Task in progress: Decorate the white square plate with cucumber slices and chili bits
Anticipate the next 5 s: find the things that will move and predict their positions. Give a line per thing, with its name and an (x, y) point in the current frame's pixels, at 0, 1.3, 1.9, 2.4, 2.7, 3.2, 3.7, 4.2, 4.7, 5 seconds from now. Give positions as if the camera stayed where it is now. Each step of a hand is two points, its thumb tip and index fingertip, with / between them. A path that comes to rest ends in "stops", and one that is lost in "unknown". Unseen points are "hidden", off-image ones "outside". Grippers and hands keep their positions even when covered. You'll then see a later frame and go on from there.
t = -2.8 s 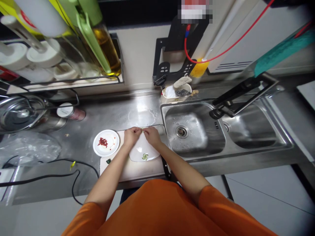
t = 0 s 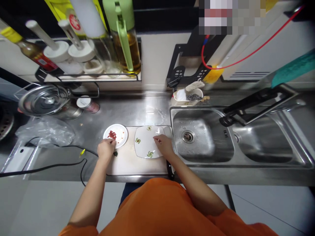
left hand: (114, 141)/(114, 140) (161, 142)/(161, 142) (162, 142)/(161, 143) (162, 141)/(161, 142) (162, 141)/(162, 142) (161, 141)/(162, 141) (162, 141)/(162, 142) (161, 141)/(161, 142) (158, 142)/(157, 141) (131, 140)/(131, 140)
right hand: (156, 139)/(153, 138) (168, 142)/(165, 143) (166, 142)/(162, 141) (166, 142)/(162, 141) (165, 142)/(162, 141) (165, 141)/(162, 141) (165, 141)/(162, 141) (166, 141)/(162, 141) stops

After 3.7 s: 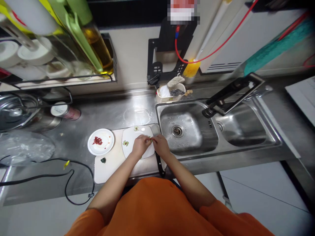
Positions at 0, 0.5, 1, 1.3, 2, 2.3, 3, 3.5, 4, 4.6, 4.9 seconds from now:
left hand: (150, 140)/(150, 140) (150, 140)/(150, 140) (146, 141)/(145, 141) (117, 143)/(118, 143) (98, 145)/(97, 143) (98, 144)/(98, 144) (131, 154)/(132, 155) (138, 156)/(139, 156) stops
right hand: (153, 139)/(150, 140) (154, 139)/(151, 139) (155, 139)/(151, 138) (155, 138)/(152, 138) (155, 138)/(152, 138) (155, 139)/(151, 138) (151, 147)/(148, 147) (143, 154)/(141, 155) stops

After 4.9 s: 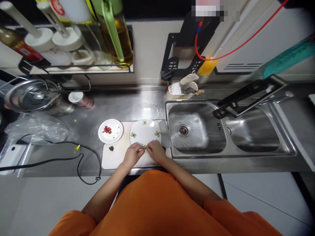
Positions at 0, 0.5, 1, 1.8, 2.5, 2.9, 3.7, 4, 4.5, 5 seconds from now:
left hand: (143, 149)/(144, 149) (144, 149)/(145, 150) (143, 149)/(145, 149) (143, 149)/(145, 149) (132, 148)/(131, 143) (133, 146)/(131, 142) (133, 146)/(132, 142) (133, 146)/(132, 142) (134, 145)/(133, 141) (132, 145)/(131, 141)
right hand: (148, 147)/(147, 149) (148, 147)/(148, 149) (148, 147)/(148, 149) (149, 146)/(149, 148) (164, 144)/(161, 142) (164, 144)/(159, 143) (162, 144)/(157, 143) (162, 145)/(157, 144) (162, 145)/(157, 145) (160, 144)/(158, 140)

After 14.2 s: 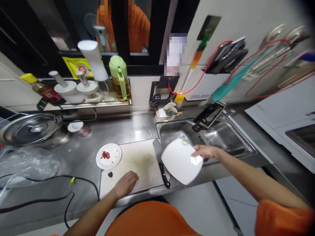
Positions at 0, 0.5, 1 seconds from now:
white square plate with one green accent: (182, 161) (142, 135) (138, 133)
right hand: (192, 156)/(190, 152) (148, 137)/(148, 135) (143, 134)/(144, 133)

